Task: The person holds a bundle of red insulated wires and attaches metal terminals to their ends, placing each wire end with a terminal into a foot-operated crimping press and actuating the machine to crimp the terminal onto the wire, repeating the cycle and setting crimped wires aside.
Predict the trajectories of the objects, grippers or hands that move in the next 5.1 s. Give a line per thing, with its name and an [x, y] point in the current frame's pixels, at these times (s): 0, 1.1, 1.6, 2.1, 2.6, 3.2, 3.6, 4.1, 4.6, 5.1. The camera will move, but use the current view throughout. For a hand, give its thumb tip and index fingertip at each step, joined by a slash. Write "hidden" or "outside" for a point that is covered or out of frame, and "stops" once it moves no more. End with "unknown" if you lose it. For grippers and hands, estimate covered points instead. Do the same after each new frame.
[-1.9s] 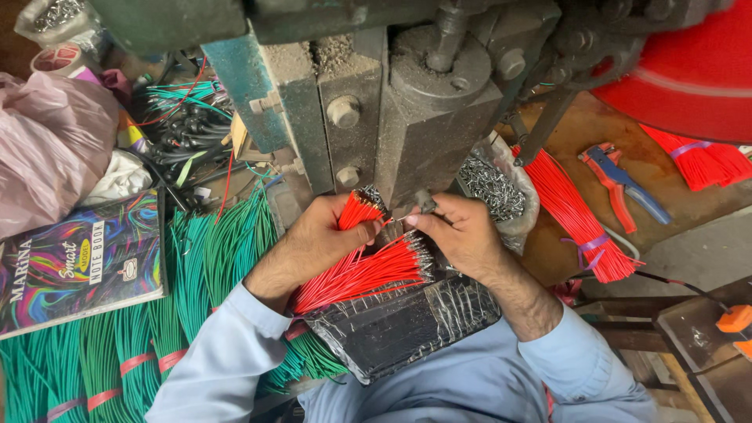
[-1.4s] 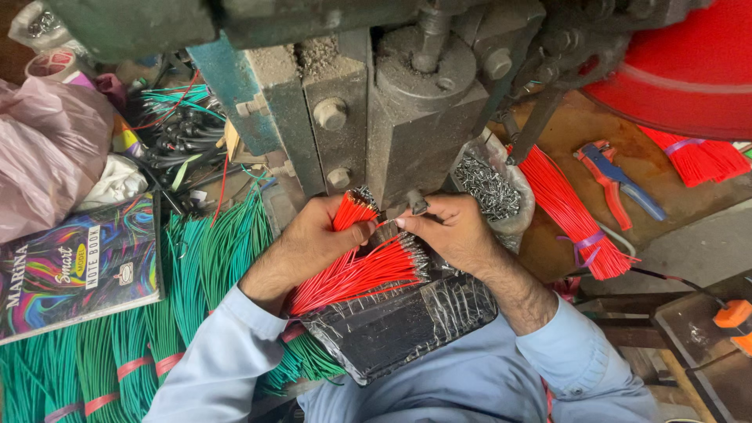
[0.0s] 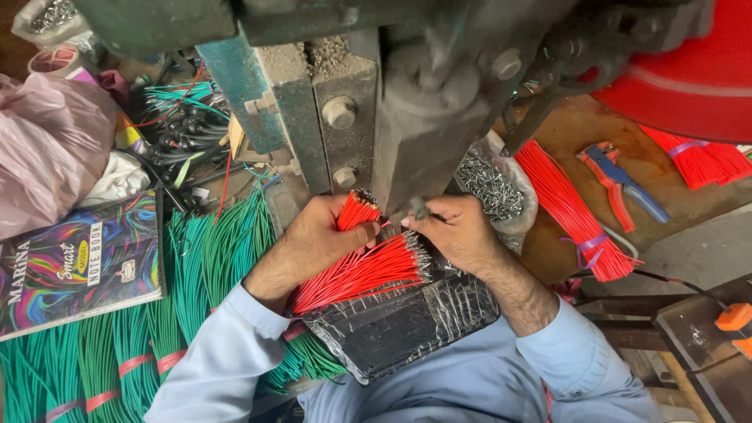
right hand: [409, 222]/[408, 221] [466, 236]/[458, 230] [463, 237]/[461, 234] [414, 219]/[414, 218] [408, 225]/[409, 223] [454, 228]/[451, 223] [412, 220]/[413, 220] stops

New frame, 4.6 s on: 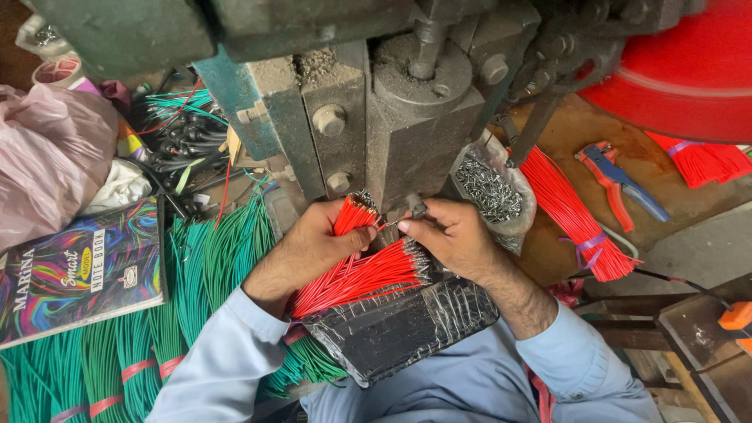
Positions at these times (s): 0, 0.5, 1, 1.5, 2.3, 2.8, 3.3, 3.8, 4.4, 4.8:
right hand: [407, 227]/[405, 220] [410, 225]/[408, 220] [419, 231]/[422, 217] [423, 232]/[421, 226] [455, 226]/[443, 220] [408, 224]/[409, 224] [407, 226]/[409, 225] [467, 253]/[463, 242] [436, 219]/[430, 215] [410, 226]/[414, 228]

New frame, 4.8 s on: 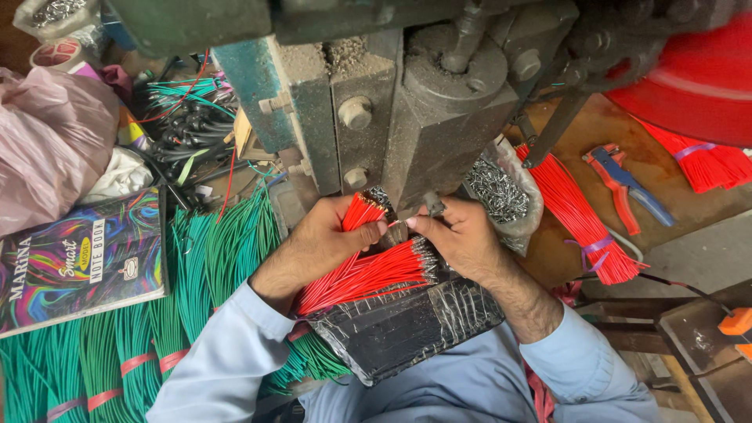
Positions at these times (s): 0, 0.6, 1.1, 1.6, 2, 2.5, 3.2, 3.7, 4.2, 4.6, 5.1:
left hand: [384, 229]/[382, 230] [387, 236]/[384, 235] [384, 233]/[383, 231] [379, 231]/[379, 232] [383, 237]/[379, 233] [383, 233]/[383, 231] [380, 229]/[378, 232] [389, 244]/[386, 234] [387, 237]/[385, 230] [383, 231]/[384, 227] [385, 230]/[385, 228]
right hand: [413, 224]/[417, 226] [461, 244]/[455, 236] [437, 223]/[428, 220] [414, 224]/[415, 225] [430, 243]/[421, 233] [446, 233]/[441, 228] [416, 222]/[413, 219] [450, 261]/[449, 247] [447, 241]/[446, 233] [423, 222]/[419, 217] [414, 221]/[416, 224]

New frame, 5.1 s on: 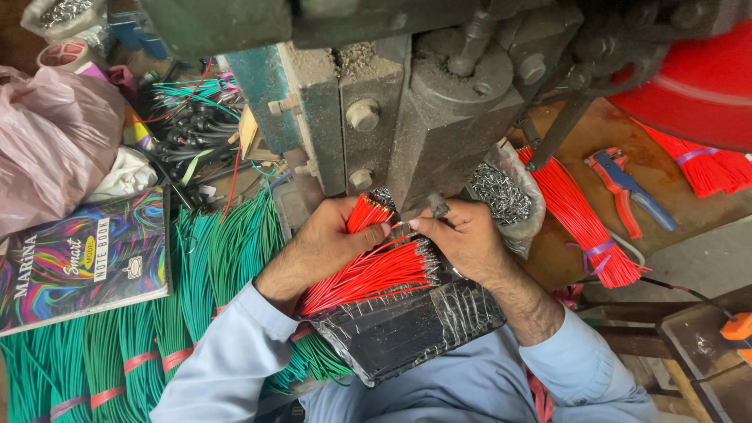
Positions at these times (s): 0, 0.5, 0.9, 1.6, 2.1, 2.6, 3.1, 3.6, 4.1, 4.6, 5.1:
left hand: [387, 231]/[387, 230] [385, 231]/[381, 232] [393, 247]/[389, 232] [387, 233]/[386, 233] [385, 231]/[384, 230] [382, 233]/[385, 228] [388, 235]/[385, 233] [387, 237]/[383, 233] [383, 231]/[384, 230] [389, 247]/[389, 237] [387, 242]/[385, 236]
right hand: [416, 223]/[418, 225] [419, 231]/[413, 224] [455, 263]/[455, 253] [448, 220]/[442, 216] [424, 218]/[424, 218] [414, 224]/[416, 227] [425, 235]/[416, 227] [445, 238]/[442, 234] [417, 225]/[419, 226] [441, 241]/[433, 236] [491, 53]/[495, 33]

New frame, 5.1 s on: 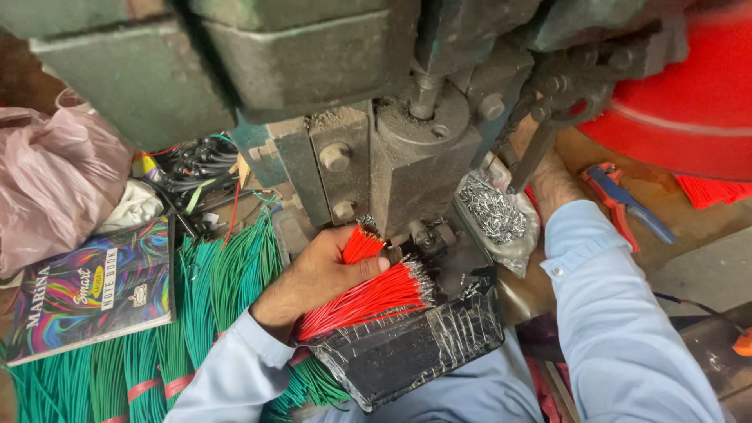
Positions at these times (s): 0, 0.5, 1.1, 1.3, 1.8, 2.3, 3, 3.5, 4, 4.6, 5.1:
right hand: [481, 77]/[483, 59] [463, 61]/[465, 27] [487, 216]/[471, 192] [499, 213]/[479, 197] [491, 228]/[481, 224] [457, 286]/[441, 277] [427, 237]/[422, 234] [415, 249]/[417, 247] [413, 247]/[417, 247] [443, 263]/[444, 257] [420, 244]/[417, 239]

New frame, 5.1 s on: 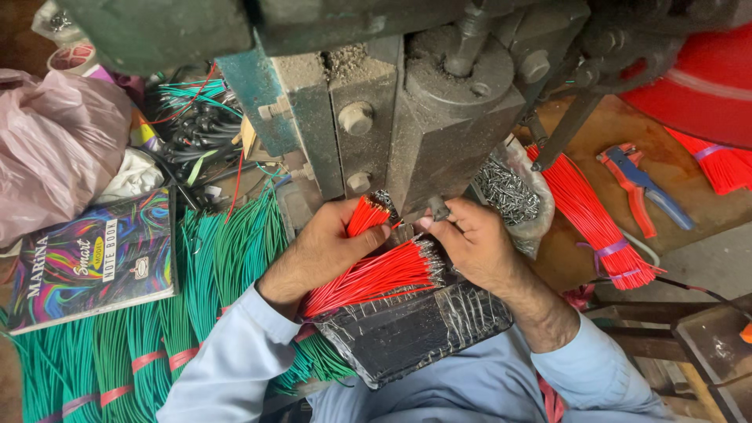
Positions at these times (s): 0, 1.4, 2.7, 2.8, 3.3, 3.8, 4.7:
right hand: [428, 224]/[425, 219] [456, 228]/[451, 222] [460, 263]/[461, 252] [459, 263]/[465, 255] [433, 237]/[427, 226] [427, 226]/[426, 226] [433, 242]/[426, 233]

